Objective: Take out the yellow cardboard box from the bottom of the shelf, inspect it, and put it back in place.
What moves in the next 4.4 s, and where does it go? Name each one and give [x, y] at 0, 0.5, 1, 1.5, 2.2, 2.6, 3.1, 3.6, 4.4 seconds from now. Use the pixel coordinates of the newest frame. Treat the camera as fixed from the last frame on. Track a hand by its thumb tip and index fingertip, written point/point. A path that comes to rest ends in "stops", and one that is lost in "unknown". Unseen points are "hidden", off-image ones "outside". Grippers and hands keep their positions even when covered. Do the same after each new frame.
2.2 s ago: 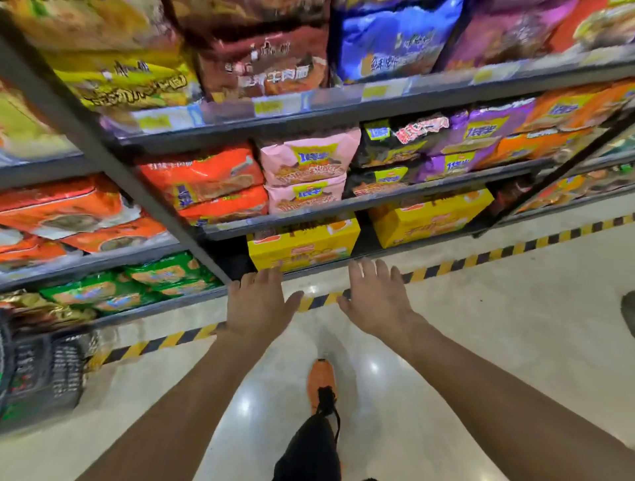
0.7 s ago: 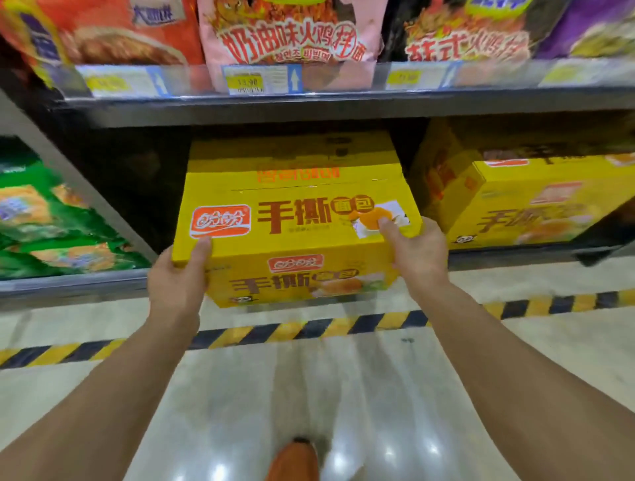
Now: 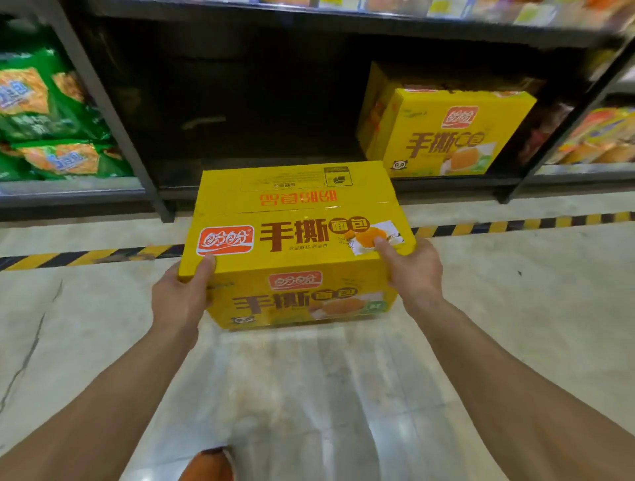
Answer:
yellow cardboard bread box: [297, 243] [298, 260] [312, 277] [327, 280] [340, 277] [379, 280] [393, 284] [352, 279] [361, 284]
left hand: [209, 251]/[206, 256] [219, 259]/[213, 264] [252, 300]/[228, 314] [286, 317]/[272, 316] [308, 306]/[260, 273] [361, 328]/[314, 311] [331, 308]/[329, 308] [300, 263]/[238, 248] [313, 293]/[261, 282]
right hand: [375, 234]/[389, 241] [380, 265]/[418, 279] [289, 296]/[327, 306] [319, 305]/[348, 302] [379, 295]/[397, 299] [381, 308]/[396, 332] [381, 310]/[411, 326] [433, 321]/[436, 302] [408, 293]/[416, 326]

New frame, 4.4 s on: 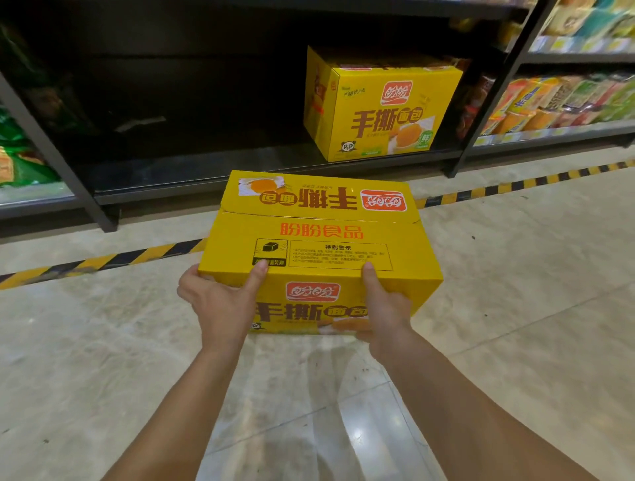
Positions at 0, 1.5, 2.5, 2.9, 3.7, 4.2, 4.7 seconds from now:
yellow cardboard bread box: [317, 253] [336, 261] [308, 256] [251, 212] [199, 110] [200, 119] [203, 123]
left hand: [266, 265]/[211, 266] [272, 294]/[260, 272] [225, 263]/[218, 254] [167, 221]/[163, 217] [100, 108]/[103, 111] [111, 113]/[112, 114] [133, 146]/[126, 146]
right hand: [363, 251]/[379, 289] [303, 272]/[345, 295] [394, 264]/[413, 271] [334, 219]/[352, 224] [287, 84]/[317, 101] [281, 106]/[301, 114] [278, 133]/[292, 134]

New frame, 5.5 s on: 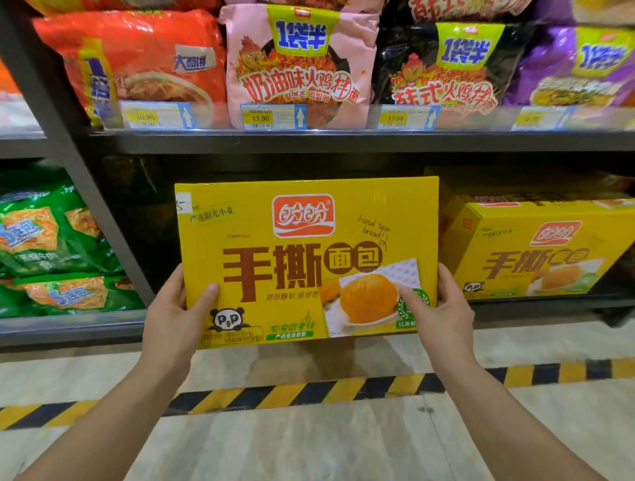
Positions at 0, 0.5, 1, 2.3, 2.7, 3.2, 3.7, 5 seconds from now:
yellow cardboard bread box: [310, 261] [305, 223] [304, 219] [304, 239] [302, 274] [301, 272] [298, 258] [296, 241]
left hand: [212, 283]/[201, 257] [211, 247]/[208, 236] [210, 247]/[204, 233] [209, 274]/[203, 257] [218, 321]/[208, 299] [223, 277]/[194, 262] [220, 238]/[196, 243] [292, 337]/[263, 320]
right hand: [398, 280]/[430, 258] [403, 258]/[428, 234] [407, 257]/[439, 236] [406, 284]/[440, 260] [394, 331]/[413, 300] [395, 279]/[422, 268] [387, 238]/[407, 239] [363, 318]/[391, 295]

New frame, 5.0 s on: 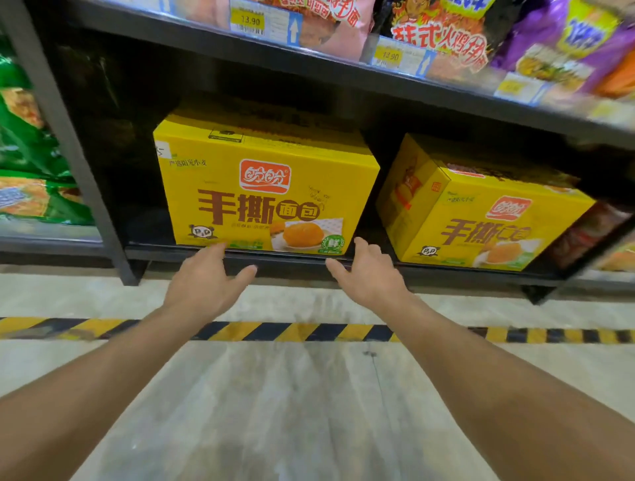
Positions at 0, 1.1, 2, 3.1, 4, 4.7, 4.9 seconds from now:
yellow cardboard bread box: [478, 210] [478, 210] [480, 213] [582, 309] [567, 385] [578, 395] [546, 380]
left hand: [255, 264]/[227, 248] [467, 258]/[436, 228] [474, 174]/[449, 176] [588, 308]/[563, 299] [584, 410]/[539, 392] [590, 444]/[557, 450] [559, 396]/[473, 370]
right hand: [328, 257]/[357, 241] [470, 277]/[475, 247] [576, 192]/[575, 209] outside outside outside/[622, 438] outside/[605, 417]

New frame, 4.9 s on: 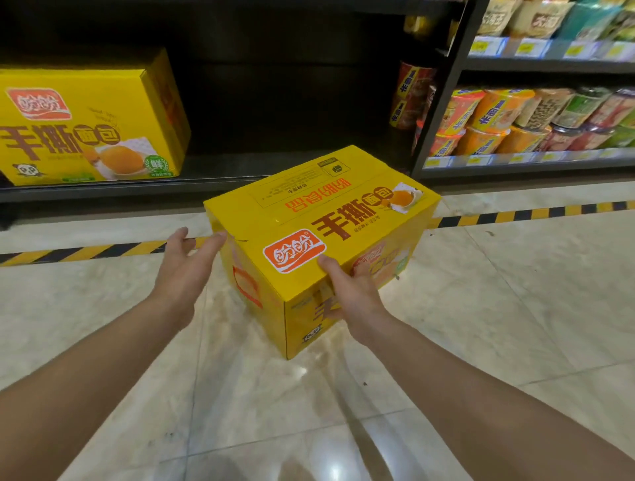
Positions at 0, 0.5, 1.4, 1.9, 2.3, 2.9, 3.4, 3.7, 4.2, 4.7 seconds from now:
yellow cardboard bread box: [319, 243] [298, 248] [329, 253] [338, 248] [337, 244] [310, 244] [323, 245] [342, 247] [347, 249] [346, 252]
left hand: [219, 223]/[185, 224] [231, 240]/[210, 224] [272, 263]/[260, 257] [309, 284]/[303, 270] [266, 258]/[251, 257] [234, 224]/[194, 218] [253, 240]/[214, 244] [282, 257]/[245, 263] [299, 323]/[249, 286] [283, 272]/[261, 255]
right hand: [315, 250]/[352, 260] [341, 248]/[348, 247] [400, 250]/[418, 281] [327, 262]/[337, 289] [354, 271]/[370, 275] [403, 247]/[397, 248] [420, 240]/[449, 274] [353, 236]/[360, 267] [363, 248]/[376, 261] [330, 252]/[360, 273]

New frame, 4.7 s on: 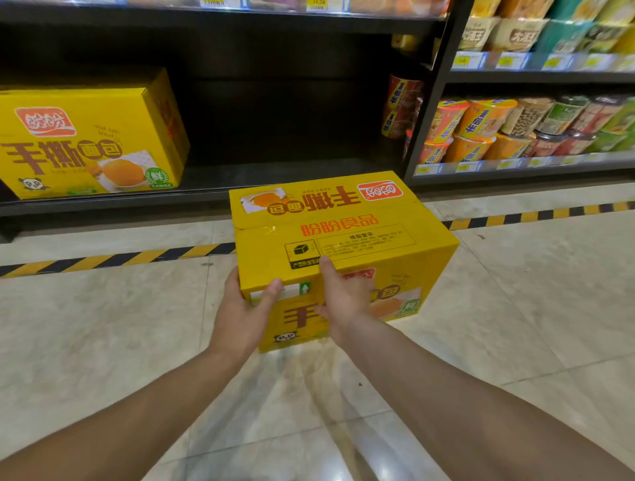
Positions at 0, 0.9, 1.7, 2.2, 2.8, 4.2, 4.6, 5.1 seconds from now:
yellow cardboard bread box: [337, 256] [321, 251] [318, 221] [314, 210] [316, 222] [314, 284] [313, 280] [291, 186]
left hand: [278, 275]/[257, 260] [266, 309]/[242, 296] [238, 262]/[216, 237] [233, 225]/[206, 210] [233, 268]/[214, 250] [232, 291]/[220, 277] [223, 267]/[217, 264] [205, 174]/[200, 174]
right hand: [323, 256]/[353, 276] [371, 314]/[396, 307] [398, 257]/[420, 258] [397, 219]/[417, 225] [400, 260]/[423, 255] [416, 290]/[415, 288] [412, 266]/[415, 274] [390, 171]/[400, 185]

